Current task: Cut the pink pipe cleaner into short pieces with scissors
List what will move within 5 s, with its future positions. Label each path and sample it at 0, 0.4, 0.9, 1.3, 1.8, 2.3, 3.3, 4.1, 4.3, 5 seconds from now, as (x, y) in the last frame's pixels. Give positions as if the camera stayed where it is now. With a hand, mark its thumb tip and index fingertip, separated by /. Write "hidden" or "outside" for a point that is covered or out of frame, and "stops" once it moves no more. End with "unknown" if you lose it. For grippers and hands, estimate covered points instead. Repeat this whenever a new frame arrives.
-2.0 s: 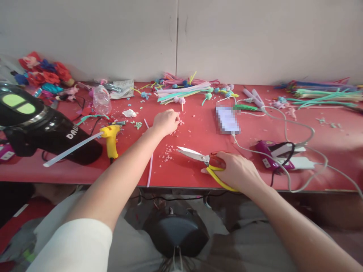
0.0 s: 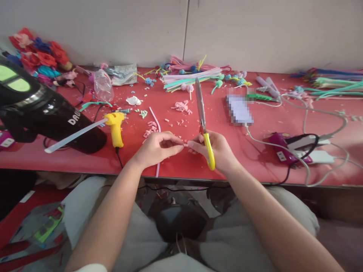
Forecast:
yellow and red handled scissors: (204, 127) (204, 126) (204, 127) (209, 145) (204, 149) stops
short pink pipe cleaner piece: (185, 145) (186, 144) (183, 141) (172, 136) stops
left hand: (183, 147)/(184, 145) (185, 144)/(185, 144) (182, 139)/(180, 143) (170, 134)/(168, 139) (169, 133)/(167, 140) stops
right hand: (188, 144)/(199, 144) (188, 143)/(199, 144) (188, 142)/(204, 145) (202, 157)/(222, 156) (200, 160)/(222, 158) stops

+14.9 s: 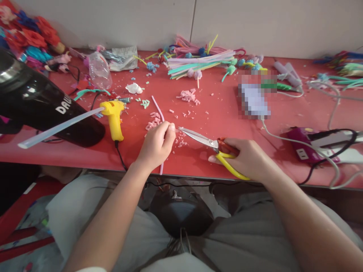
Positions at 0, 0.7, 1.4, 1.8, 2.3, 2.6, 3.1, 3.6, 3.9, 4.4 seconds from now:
yellow and red handled scissors: (216, 144) (216, 144) (215, 144) (215, 144) (218, 141) (225, 137) (225, 136) (229, 120) (232, 116) (237, 115)
short pink pipe cleaner piece: (178, 131) (177, 130) (176, 130) (155, 119) hidden hidden hidden hidden hidden hidden
short pink pipe cleaner piece: hidden hidden hidden hidden hidden hidden (183, 91) (191, 128) (199, 137) (201, 136)
left hand: (174, 126)/(168, 139) (173, 125)/(168, 139) (174, 124)/(168, 139) (153, 117)/(148, 134) (174, 100)/(170, 109) (180, 98)/(182, 96) (180, 92)/(180, 95) (195, 125)/(192, 128) (201, 133)/(197, 133) (197, 134)/(197, 134)
right hand: (210, 159)/(233, 157) (210, 158)/(233, 157) (209, 157)/(233, 156) (210, 157)/(231, 157) (215, 150)/(233, 150) (221, 146)/(237, 145) (221, 148)/(240, 147) (207, 139)/(221, 140) (199, 141)/(216, 141) (204, 140)/(220, 140)

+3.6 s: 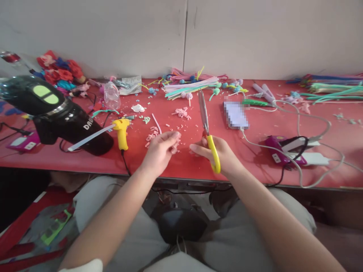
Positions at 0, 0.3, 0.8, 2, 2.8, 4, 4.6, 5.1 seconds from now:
yellow and red handled scissors: (207, 132) (207, 130) (211, 129) (203, 145) (197, 151) stops
short pink pipe cleaner piece: (179, 139) (185, 145) (187, 145) (171, 140) (166, 139) stops
left hand: (181, 136)/(180, 138) (186, 142)/(184, 143) (183, 143)/(184, 143) (170, 138)/(167, 142) (164, 137)/(164, 144) stops
right hand: (191, 147)/(204, 147) (184, 148)/(200, 148) (188, 148)/(202, 148) (195, 156)/(214, 156) (193, 158)/(214, 158) (194, 158)/(215, 159) stops

